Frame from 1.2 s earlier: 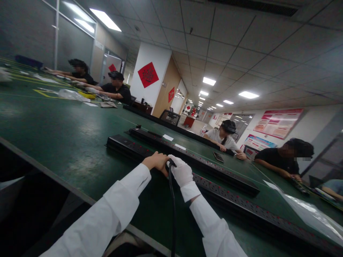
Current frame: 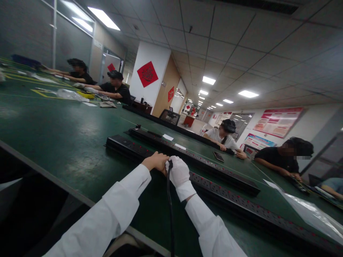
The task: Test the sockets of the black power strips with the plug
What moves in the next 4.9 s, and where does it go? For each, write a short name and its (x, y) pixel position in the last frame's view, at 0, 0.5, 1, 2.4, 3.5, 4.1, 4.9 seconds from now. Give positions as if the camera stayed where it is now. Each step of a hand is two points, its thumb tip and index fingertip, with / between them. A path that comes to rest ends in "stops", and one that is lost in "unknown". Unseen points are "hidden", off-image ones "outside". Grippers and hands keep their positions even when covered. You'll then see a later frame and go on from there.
plug with black cable: (170, 164) (170, 164) (170, 165) (184, 171) (185, 172) (185, 171) (187, 169)
left hand: (166, 174)/(169, 163) (167, 175)/(170, 163) (167, 175)/(170, 163) (177, 182)/(175, 167) stops
right hand: (169, 161)/(171, 161) (169, 161)/(170, 161) (169, 161)/(170, 160) (183, 169)/(183, 168) (182, 167)/(186, 168) stops

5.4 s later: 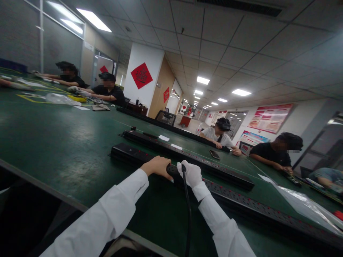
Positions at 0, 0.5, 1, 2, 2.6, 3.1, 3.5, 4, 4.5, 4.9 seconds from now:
plug with black cable: (183, 168) (180, 165) (175, 165) (172, 166) stops
right hand: (180, 163)/(183, 167) (176, 159)/(177, 164) (172, 160)/(175, 162) (170, 162)/(171, 160) stops

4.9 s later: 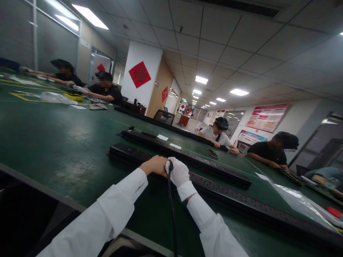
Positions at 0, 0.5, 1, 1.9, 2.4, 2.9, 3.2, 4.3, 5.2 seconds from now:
plug with black cable: (170, 166) (170, 167) (170, 166) (169, 167) (171, 164) (168, 156) (165, 157) (161, 163) (162, 162)
left hand: (169, 178)/(169, 165) (169, 178)/(169, 165) (169, 178)/(169, 165) (163, 176)/(167, 162) (157, 178)/(160, 163) (158, 178)/(161, 162) stops
right hand: (168, 162)/(169, 159) (168, 162)/(169, 159) (168, 163)/(169, 160) (168, 162)/(169, 161) (170, 159)/(174, 162) (164, 151)/(168, 158) (161, 153)/(166, 159) (160, 158)/(163, 160) (160, 158)/(163, 161)

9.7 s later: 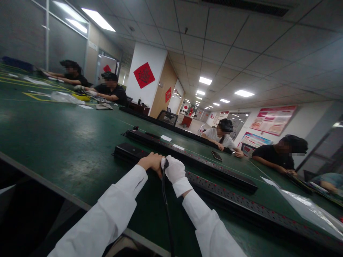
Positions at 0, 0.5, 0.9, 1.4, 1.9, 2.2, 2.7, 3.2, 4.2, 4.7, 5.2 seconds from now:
plug with black cable: (166, 163) (166, 163) (175, 167) (175, 169) (175, 167) (175, 168) (175, 166) (171, 159) (168, 160) (170, 160) (164, 162)
left hand: (162, 175)/(165, 162) (162, 176)/(166, 163) (170, 181)/(173, 167) (171, 180)/(173, 168) (167, 166)/(165, 159) (167, 158)/(162, 160) (166, 159)/(162, 161) (166, 158)/(162, 160) (163, 156)/(159, 159) stops
right hand: (164, 159)/(168, 161) (164, 158)/(168, 161) (173, 162)/(176, 165) (173, 163)/(176, 165) (174, 163)/(177, 166) (174, 162)/(177, 166) (173, 162)/(175, 165) (168, 156)/(167, 157) (166, 156)/(169, 161) (167, 156)/(170, 161) (164, 158)/(167, 161)

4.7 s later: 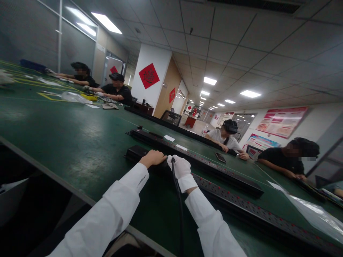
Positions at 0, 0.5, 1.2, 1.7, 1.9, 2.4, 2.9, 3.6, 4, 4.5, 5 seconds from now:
left hand: (166, 156)/(162, 158) (166, 157)/(162, 158) (166, 156)/(162, 158) (166, 156)/(162, 159) (166, 156)/(162, 159) (166, 157)/(162, 158) (166, 156)/(162, 159) (163, 151)/(158, 153) (161, 152)/(155, 154) stops

